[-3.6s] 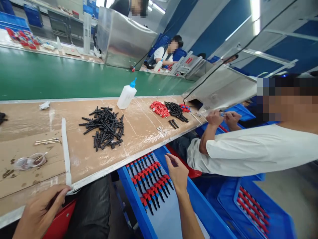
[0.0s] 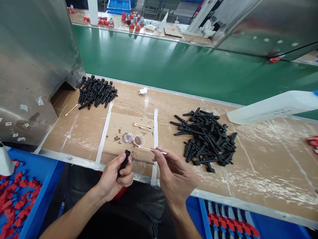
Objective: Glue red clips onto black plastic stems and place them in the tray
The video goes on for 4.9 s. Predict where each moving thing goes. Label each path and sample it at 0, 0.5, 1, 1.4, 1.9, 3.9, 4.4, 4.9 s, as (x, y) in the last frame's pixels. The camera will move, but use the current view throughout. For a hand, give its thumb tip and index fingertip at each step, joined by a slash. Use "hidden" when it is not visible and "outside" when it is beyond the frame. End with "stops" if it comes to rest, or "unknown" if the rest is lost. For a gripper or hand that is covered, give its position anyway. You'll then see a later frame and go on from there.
black plastic stem: (124, 163) (123, 162) (123, 162) (123, 162) (123, 162) hidden hidden (125, 201)
red clip with blue end: hidden hidden hidden hidden hidden hidden outside (70, 182)
cotton swab: (151, 150) (141, 156) (140, 156) (139, 158) (138, 158) (143, 140) stops
left hand: (125, 153)/(130, 163) (124, 152)/(130, 162) (124, 153)/(130, 162) (124, 153)/(130, 163) (124, 153)/(130, 162) (17, 175)/(13, 170) outside (60, 182)/(69, 177)
right hand: (155, 153)/(157, 149) (144, 161)/(145, 155) (143, 162)/(143, 156) (143, 164)/(143, 158) (142, 163)/(141, 157) unknown

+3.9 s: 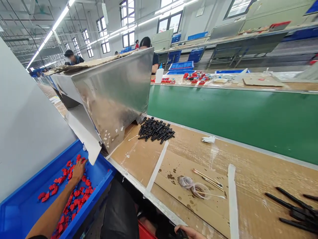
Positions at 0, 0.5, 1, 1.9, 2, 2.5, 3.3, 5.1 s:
black plastic stem: hidden hidden (185, 231) (189, 224) (188, 223) (183, 235) outside hidden
red clip with blue end: hidden (73, 169) (137, 184) (184, 204) (185, 204) (192, 219) outside hidden
left hand: (91, 165)/(90, 161) (79, 167)/(77, 167) (133, 179)/(136, 181) (181, 199)/(184, 206) (183, 198)/(185, 207) (191, 210)/(193, 196) outside/(207, 228) unknown

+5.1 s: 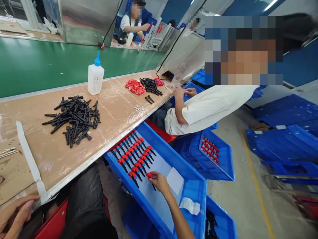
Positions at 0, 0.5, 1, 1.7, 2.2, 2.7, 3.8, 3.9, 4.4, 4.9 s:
black plastic stem: (153, 184) (151, 190) (148, 196) hidden hidden hidden hidden hidden hidden hidden
black plastic stem: (87, 136) (87, 136) (87, 136) (90, 135) (27, 216) outside outside outside outside outside

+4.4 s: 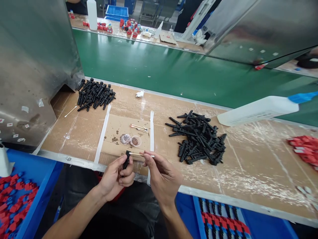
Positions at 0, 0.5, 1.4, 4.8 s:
cotton swab: (142, 155) (141, 154) (140, 157) (140, 142)
left hand: (126, 154)/(132, 162) (126, 155)/(133, 163) (126, 156)/(132, 163) (42, 172)/(38, 163)

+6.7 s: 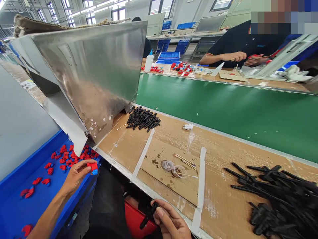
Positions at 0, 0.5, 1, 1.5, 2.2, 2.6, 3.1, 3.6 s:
black plastic stem: (149, 215) (165, 219) (163, 209) (161, 218) (177, 222) (179, 226) (183, 234) (173, 211)
red clip with blue end: (93, 168) (147, 182) (156, 189) (164, 198) (193, 220) (196, 224) (202, 238) (183, 208)
left hand: (92, 167)/(94, 162) (148, 177)/(150, 178) (163, 189)/(161, 191) (161, 182)/(165, 201) (181, 229)/(188, 213) (179, 235)/(186, 209) outside/(189, 219) (170, 207)/(184, 235)
right hand: (157, 207)/(155, 201) (169, 211)/(168, 204) (164, 207)/(165, 201) (159, 208)/(169, 215) (179, 232)/(189, 209) outside/(185, 207) outside/(191, 217) (197, 226)/(185, 207)

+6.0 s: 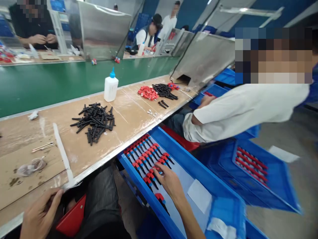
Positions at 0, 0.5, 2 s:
black plastic stem: hidden (97, 144) (23, 204)
left hand: (62, 195)/(60, 193) (53, 212)/(57, 218) (23, 198)/(33, 199)
right hand: (154, 169)/(153, 165) (87, 147)/(97, 145) (38, 166)/(39, 162)

